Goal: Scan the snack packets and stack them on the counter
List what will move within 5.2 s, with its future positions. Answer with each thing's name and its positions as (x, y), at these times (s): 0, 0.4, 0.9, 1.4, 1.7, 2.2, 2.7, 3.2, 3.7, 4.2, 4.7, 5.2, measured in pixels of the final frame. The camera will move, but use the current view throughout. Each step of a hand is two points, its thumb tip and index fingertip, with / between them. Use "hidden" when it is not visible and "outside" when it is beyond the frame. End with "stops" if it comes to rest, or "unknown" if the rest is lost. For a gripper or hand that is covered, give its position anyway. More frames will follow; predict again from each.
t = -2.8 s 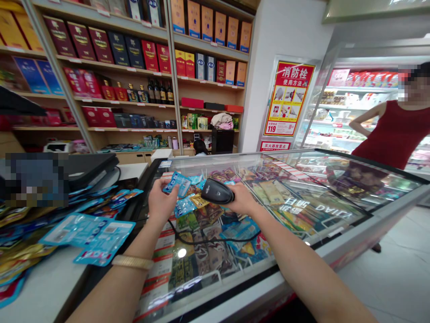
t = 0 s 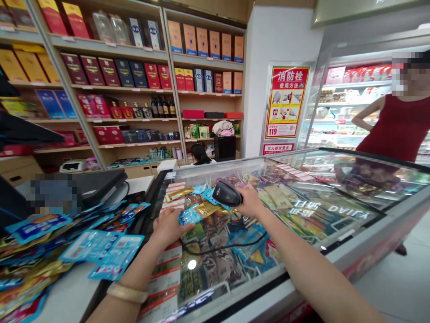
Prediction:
black handheld barcode scanner: (227, 194) (220, 204) (217, 209) (217, 209) (221, 206) (224, 202) (226, 195) (229, 191) (229, 192) (231, 189) (226, 191) (227, 191)
light blue snack packet: (190, 215) (178, 208) (184, 206) (183, 206) (166, 199) (59, 221) (79, 219) stops
gold foil snack packet: (206, 209) (206, 209) (206, 209) (206, 209) (206, 209) (206, 209) (206, 209) (212, 211) (204, 214) (191, 190) stops
left hand: (189, 225)/(182, 210) (176, 216)/(177, 195) (177, 216)/(182, 194) (177, 217)/(183, 193) (166, 209)/(161, 189) (82, 218)/(49, 221) (99, 199)/(74, 194) (211, 215)/(201, 206) (200, 224)/(195, 214) (192, 204)/(184, 188) (191, 205)/(181, 193) (192, 206)/(183, 193)
right hand: (232, 205)/(231, 200) (223, 215)/(226, 209) (220, 222)/(223, 214) (221, 219)/(225, 214) (225, 216)/(226, 211) (224, 213)/(225, 207) (231, 206)/(228, 200) (234, 201)/(232, 194) (234, 203)/(232, 198) (233, 201)/(231, 196) (226, 205)/(223, 197) (226, 204)/(224, 196)

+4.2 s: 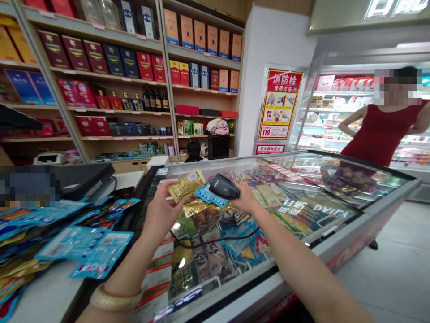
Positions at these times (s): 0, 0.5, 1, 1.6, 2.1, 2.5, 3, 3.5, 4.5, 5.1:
gold foil snack packet: (186, 186) (183, 185) (185, 186) (72, 188) (27, 217) stops
gold foil snack packet: (195, 207) (195, 207) (195, 207) (195, 207) (195, 207) (195, 207) (195, 208) (189, 211) (188, 193) (147, 195)
left hand: (185, 200)/(177, 184) (184, 201)/(173, 189) (185, 202)/(176, 189) (75, 207)/(34, 201) (40, 220)/outside (156, 199)/(149, 189) (193, 215)/(184, 209) (185, 213)/(179, 209) (186, 201)/(180, 199) (142, 203)/(141, 205)

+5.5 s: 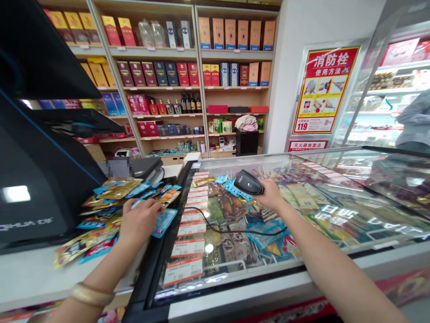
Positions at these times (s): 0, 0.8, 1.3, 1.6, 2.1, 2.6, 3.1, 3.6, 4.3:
black handheld barcode scanner: (249, 183) (254, 179) (250, 182) (249, 182) (235, 195) (234, 201) (234, 202) (240, 192) (249, 184)
gold foil snack packet: (204, 181) (207, 179) (206, 176) (205, 174) (199, 182) (201, 188) (200, 190) (167, 182) hidden
left hand: (156, 209)/(162, 212) (202, 179)/(200, 176) unknown
right hand: (251, 193)/(249, 188) (255, 188)/(255, 183) (255, 192)/(253, 187) (254, 193)/(252, 187) (239, 206)/(243, 201) (238, 210)/(241, 206) (239, 210)/(241, 206) (243, 202)/(243, 198) (252, 193)/(251, 188)

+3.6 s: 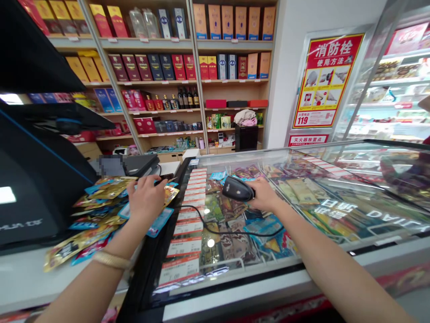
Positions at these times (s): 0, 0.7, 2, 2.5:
black handheld barcode scanner: (238, 189) (247, 180) (254, 174) (234, 187)
small blue snack packet: (218, 176) (218, 176) (212, 172) (198, 180)
left hand: (162, 187)/(168, 184) (163, 197)/(165, 195) (208, 172)/(205, 169) (194, 183)/(187, 183)
right hand: (241, 199)/(241, 195) (251, 190)/(249, 184) (261, 185)/(258, 178) (238, 199)/(241, 194)

